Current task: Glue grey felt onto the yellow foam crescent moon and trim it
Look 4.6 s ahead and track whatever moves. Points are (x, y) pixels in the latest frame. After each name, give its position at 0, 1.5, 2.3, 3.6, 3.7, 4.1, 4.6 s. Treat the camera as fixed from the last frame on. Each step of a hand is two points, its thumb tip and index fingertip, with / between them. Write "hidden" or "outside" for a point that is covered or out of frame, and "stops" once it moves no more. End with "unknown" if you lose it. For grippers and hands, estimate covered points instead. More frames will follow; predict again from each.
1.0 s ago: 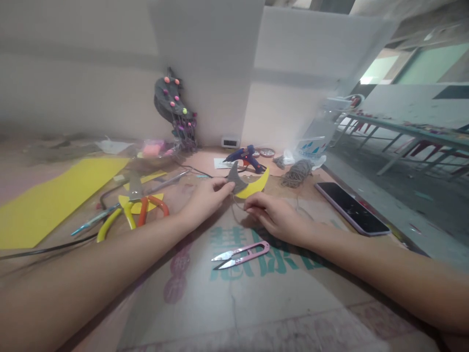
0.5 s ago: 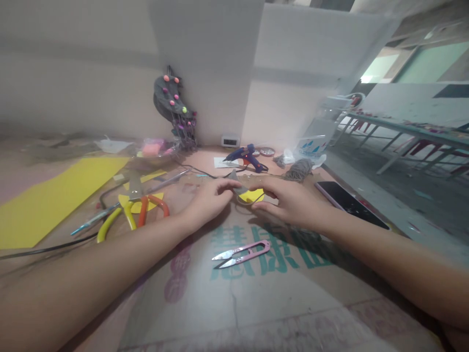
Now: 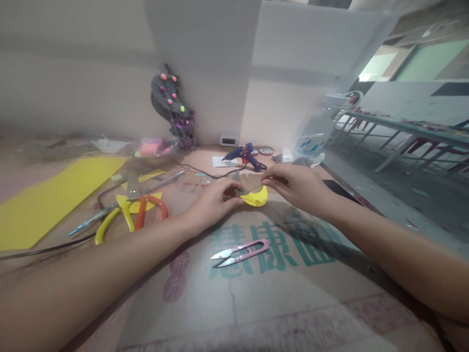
right hand: (267, 180)/(263, 182) (260, 193)/(257, 198) (259, 187)/(260, 189) (248, 197)/(247, 195) (246, 199)/(247, 199) stops

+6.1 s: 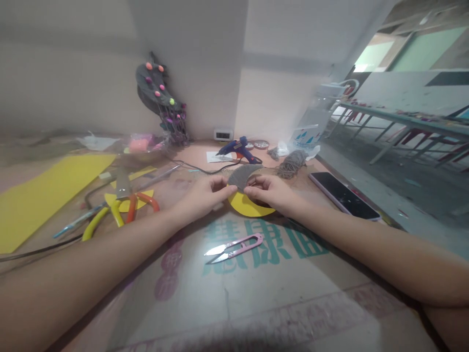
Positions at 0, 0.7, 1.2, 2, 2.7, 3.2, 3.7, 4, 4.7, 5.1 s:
pink thread snips: (234, 247) (234, 247) (234, 247) (226, 252) (257, 194) (259, 194) (254, 197) stops
right hand: (241, 191)/(244, 191) (241, 195)/(244, 198) (242, 192)/(243, 194) (241, 250)/(228, 250) (256, 200)/(245, 184) (260, 196)/(248, 186) (254, 200)/(245, 190) stops

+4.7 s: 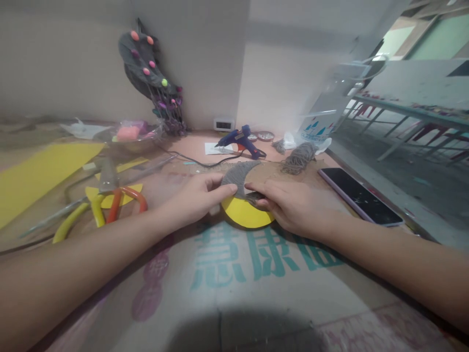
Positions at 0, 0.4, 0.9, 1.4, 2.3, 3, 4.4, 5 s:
pink thread snips: (256, 196) (256, 196) (255, 195) (255, 196) (256, 195) (256, 195) (261, 208) (284, 217)
right hand: (258, 200)/(247, 188) (257, 200)/(246, 188) (257, 200)/(246, 189) (257, 200)/(246, 190) (257, 200)/(247, 188) (257, 201)/(246, 189) (259, 201)/(241, 196) (269, 204)/(264, 212)

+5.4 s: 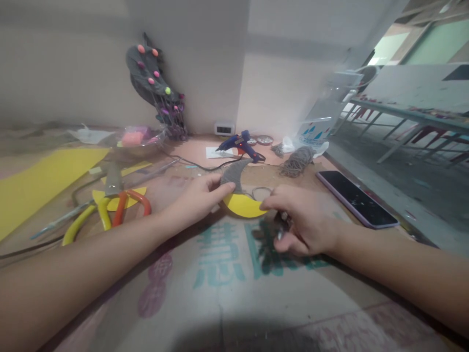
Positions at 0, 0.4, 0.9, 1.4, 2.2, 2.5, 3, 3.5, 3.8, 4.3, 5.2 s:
yellow and grey crescent moon: (236, 197) (243, 205) (245, 207) (243, 207) (239, 205) (238, 203) (238, 204) (238, 202) (238, 202) (237, 203) (242, 203)
pink thread snips: (282, 226) (265, 199) (269, 204) (270, 204) (264, 189) (264, 180) (261, 188) (256, 195) (255, 195) (255, 197) (265, 192)
left hand: (236, 185)/(236, 192) (245, 197)/(240, 206) (246, 201)/(243, 208) (244, 199)/(242, 207) (241, 197)/(239, 205) stops
right hand: (265, 241)/(260, 216) (249, 203)/(251, 201) (255, 207)/(250, 209) (256, 207)/(247, 209) (262, 193)/(252, 186) (266, 183)/(253, 172) (260, 194)/(250, 180) (257, 203)/(249, 190) (257, 203)/(249, 192) (255, 205)/(248, 192) (257, 198)/(251, 188)

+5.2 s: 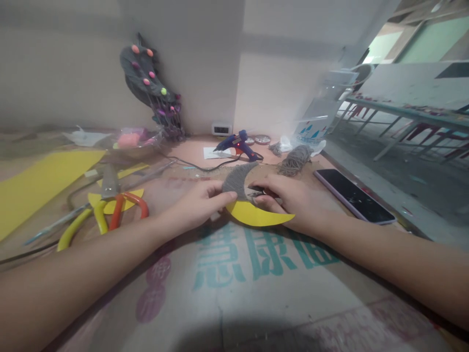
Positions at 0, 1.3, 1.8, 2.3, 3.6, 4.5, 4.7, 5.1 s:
yellow and grey crescent moon: (240, 203) (244, 207) (243, 205) (245, 208) (245, 208) (246, 204) (249, 207) (248, 207)
pink thread snips: (263, 192) (259, 197) (260, 191) (265, 195) (269, 201) (256, 198) stops
left hand: (238, 195)/(237, 204) (242, 202)/(242, 211) (242, 197)/(239, 208) (244, 202)/(243, 210) (236, 190)/(229, 206) (241, 196)/(236, 206) (243, 203)/(239, 213) (242, 202)/(236, 213)
right hand: (256, 198)/(249, 188) (251, 199)/(251, 195) (256, 198)/(251, 191) (247, 205)/(251, 204) (252, 206)/(259, 211) (253, 205)/(245, 190) (254, 200)/(247, 189) (255, 199)/(257, 197)

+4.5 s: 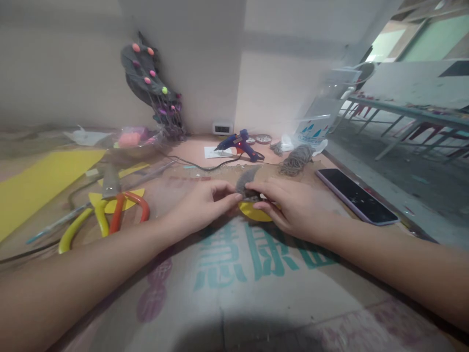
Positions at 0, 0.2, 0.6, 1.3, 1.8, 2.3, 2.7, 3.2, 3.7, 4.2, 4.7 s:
pink thread snips: (257, 198) (257, 196) (258, 195) (258, 196) (258, 195) (270, 196) (269, 199) (264, 193) (259, 195) (259, 195) (263, 191)
left hand: (242, 196)/(237, 206) (244, 202)/(240, 212) (243, 201)/(238, 213) (245, 203)/(237, 216) (247, 204)/(240, 213) (244, 202)/(244, 206) (239, 192)/(233, 208) (241, 199)/(235, 212) (243, 204)/(237, 217) stops
right hand: (254, 205)/(246, 190) (256, 199)/(249, 189) (257, 199)/(258, 196) (256, 201)/(259, 200) (257, 197)/(258, 198) (256, 200)/(259, 203) (257, 203)/(258, 205) (259, 200)/(254, 188) (259, 198)/(251, 191) (260, 199)/(251, 193) (258, 197)/(252, 186)

